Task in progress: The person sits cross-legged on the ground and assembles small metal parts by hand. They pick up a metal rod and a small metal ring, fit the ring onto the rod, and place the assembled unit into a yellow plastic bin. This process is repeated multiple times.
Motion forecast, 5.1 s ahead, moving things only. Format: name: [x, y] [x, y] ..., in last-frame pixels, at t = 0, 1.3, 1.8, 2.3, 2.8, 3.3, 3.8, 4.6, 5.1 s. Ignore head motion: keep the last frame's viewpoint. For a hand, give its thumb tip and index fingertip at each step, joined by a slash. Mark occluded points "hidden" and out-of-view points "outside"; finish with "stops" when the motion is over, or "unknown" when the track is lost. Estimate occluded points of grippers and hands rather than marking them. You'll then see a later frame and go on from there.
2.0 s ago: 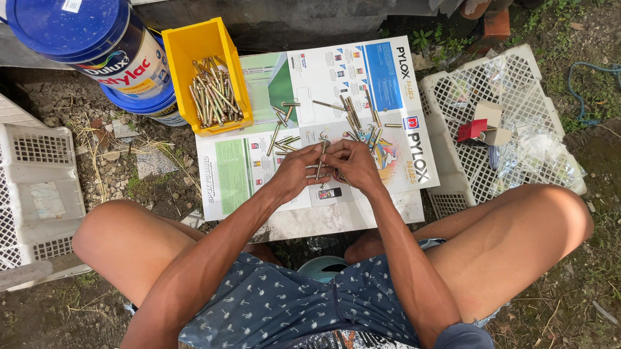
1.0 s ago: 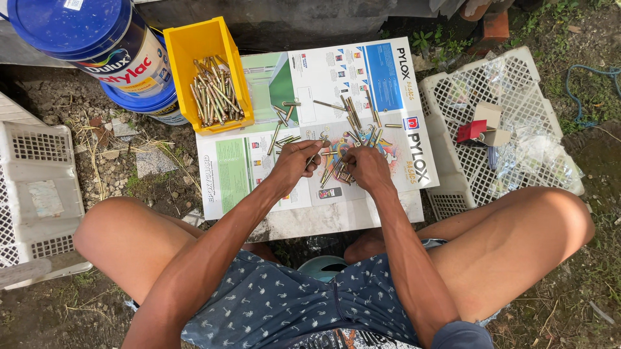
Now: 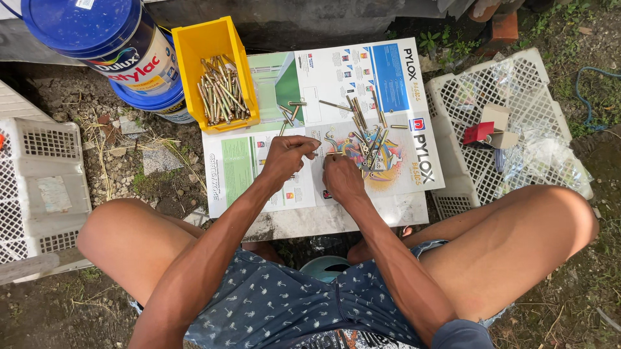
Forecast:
left hand: [315, 144]/[318, 142] [324, 145]/[327, 147] [324, 144]/[327, 146] [324, 145]/[328, 146] [326, 150]/[328, 150] [325, 151]/[328, 152] [324, 153]/[328, 152] [324, 156]/[326, 159] [314, 141]/[319, 154]
right hand: [329, 172]/[330, 170] [325, 150]/[328, 149] [328, 149]/[329, 145] [337, 144]/[331, 137] [334, 151]/[331, 144] [335, 150]/[332, 145] [339, 145]/[338, 156] [336, 147]/[336, 160] [345, 146]/[341, 144]

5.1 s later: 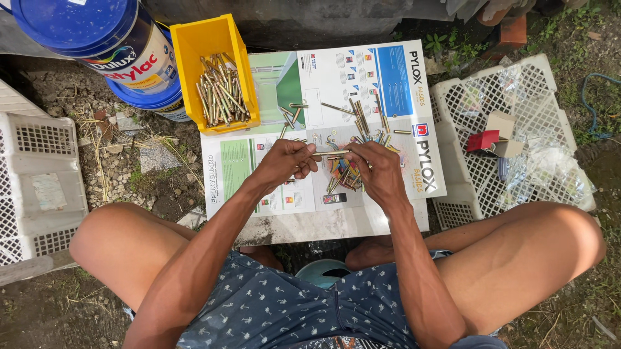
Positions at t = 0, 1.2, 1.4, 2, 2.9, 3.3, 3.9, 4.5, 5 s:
brass-coloured sleeved metal rod: [330, 153] [322, 155] [327, 158] [326, 155] [328, 158] [331, 159] [331, 168] [307, 168] [253, 126]
left hand: [315, 145]/[320, 159] [310, 144]/[311, 150] [312, 144]/[312, 150] [310, 142]/[311, 148] [313, 150]/[314, 147] [317, 159]/[318, 151] [313, 187]/[324, 179] [290, 176]/[296, 176] [250, 147]/[250, 144]
right hand: [347, 153]/[343, 150] [340, 157]/[341, 169] [346, 148]/[335, 175] [334, 159]/[338, 152] [346, 146]/[340, 172] [347, 145]/[345, 169] [334, 145]/[341, 168] [323, 146]/[328, 177] [342, 140]/[327, 161]

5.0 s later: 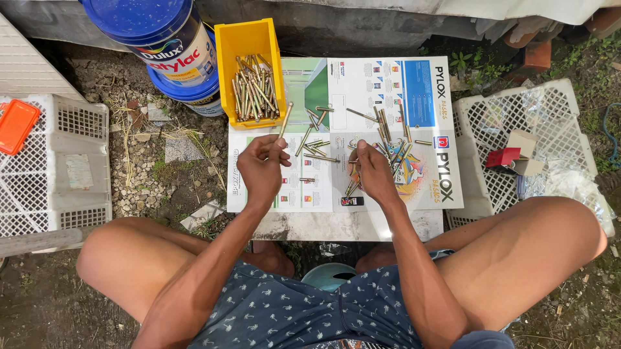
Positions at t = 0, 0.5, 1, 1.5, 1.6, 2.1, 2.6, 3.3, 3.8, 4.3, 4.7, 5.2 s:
brass-coloured sleeved metal rod: [285, 120] [252, 94] hidden hidden hidden hidden hidden hidden hidden hidden hidden hidden
bunch of loose metal rods: [382, 124] [382, 124] [382, 124] [382, 124] [382, 124] [382, 124] [382, 124] [380, 119] [379, 120] [359, 149] [356, 158] [367, 166]
left hand: [280, 140]/[280, 138] [256, 100]/[258, 104] [292, 133]/[296, 136] [305, 148]/[309, 142] [305, 144]/[310, 139] [310, 128]/[316, 122] [308, 127]/[324, 104] [331, 135]/[346, 126] [328, 147]/[337, 127] [327, 149]/[337, 133] [328, 151]/[336, 136] [346, 170]/[352, 165]
right hand: [367, 140]/[350, 160] [371, 153]/[364, 167] [394, 152]/[392, 162] [405, 152]/[403, 161] [404, 153]/[403, 160] [430, 151]/[428, 159] [431, 151]/[429, 158] [388, 130]/[392, 111] [381, 130]/[380, 110] [368, 158]/[367, 146] [365, 168]/[366, 157] [379, 160]/[379, 156]

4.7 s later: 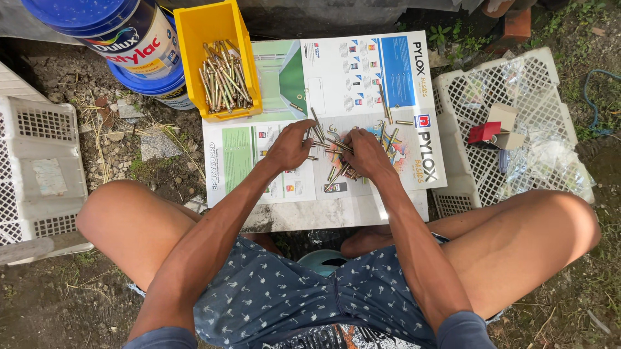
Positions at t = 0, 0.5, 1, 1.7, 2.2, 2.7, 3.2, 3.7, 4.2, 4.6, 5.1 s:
bunch of loose metal rods: [339, 144] [350, 152] hidden hidden hidden hidden hidden hidden hidden hidden hidden
left hand: [308, 139]/[315, 123] [327, 157]/[333, 151] [333, 159]/[336, 159] [335, 163]/[336, 160] [340, 170]/[348, 166] [331, 166]/[337, 158] [341, 156]/[343, 154] [336, 170]/[340, 166] [350, 180]/[355, 178] [356, 182]/[375, 177] [349, 182]/[359, 176]
right hand: [347, 154]/[348, 143] [361, 145]/[360, 141] [376, 140]/[377, 135] [392, 136]/[393, 137] [391, 148]/[392, 148] [381, 146]/[382, 147] [382, 140]/[382, 139] [390, 142]/[390, 139] [404, 142]/[404, 139] [409, 148]/[408, 145] [415, 144]/[413, 142]

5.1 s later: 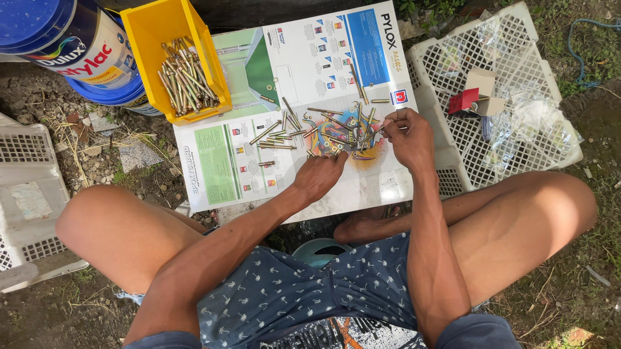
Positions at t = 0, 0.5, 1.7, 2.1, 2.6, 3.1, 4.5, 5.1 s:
brass-coloured metal rod with hook: hidden hidden [340, 137] [355, 127] [350, 122] [329, 129] [308, 141] [313, 132]
left hand: [328, 170]/[338, 162] [330, 169]/[334, 165] [290, 145]/[288, 142] [276, 128]/[277, 124] [310, 136]/[308, 135] [320, 136]/[318, 134] [321, 143]/[313, 130] [286, 124]/[300, 125]
right hand: [387, 123]/[386, 121] [384, 119]/[381, 115] [347, 124]/[344, 121] [355, 115]/[362, 112] [356, 115]/[364, 114] [341, 119]/[343, 120] [321, 126]/[323, 121] [331, 122]/[332, 124]

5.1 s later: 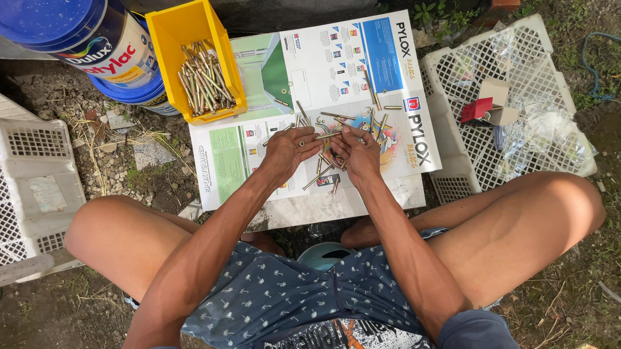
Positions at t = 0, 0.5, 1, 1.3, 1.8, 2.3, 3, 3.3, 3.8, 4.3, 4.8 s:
brass-coloured metal rod with hook: [327, 136] [326, 136] [331, 133] [328, 134] [323, 128] [312, 124] [304, 136] [299, 152] hidden hidden hidden
left hand: [301, 127]/[314, 129] [310, 132]/[319, 128] [315, 141]/[320, 128] [311, 141]/[317, 126] [308, 127]/[309, 116] [293, 121]/[300, 100] [298, 120]/[302, 119] [296, 143]/[299, 138] [301, 153]/[301, 151] [300, 148]/[303, 143] [304, 152]/[308, 149]
right hand: [345, 127]/[346, 129] [346, 127]/[348, 127] [351, 125]/[354, 123] [346, 123]/[350, 119] [345, 124]/[348, 127] [328, 131]/[333, 133] [306, 153]/[308, 149] [299, 157]/[301, 155] [326, 147]/[325, 142] [365, 159]/[360, 155] [360, 162]/[357, 154]

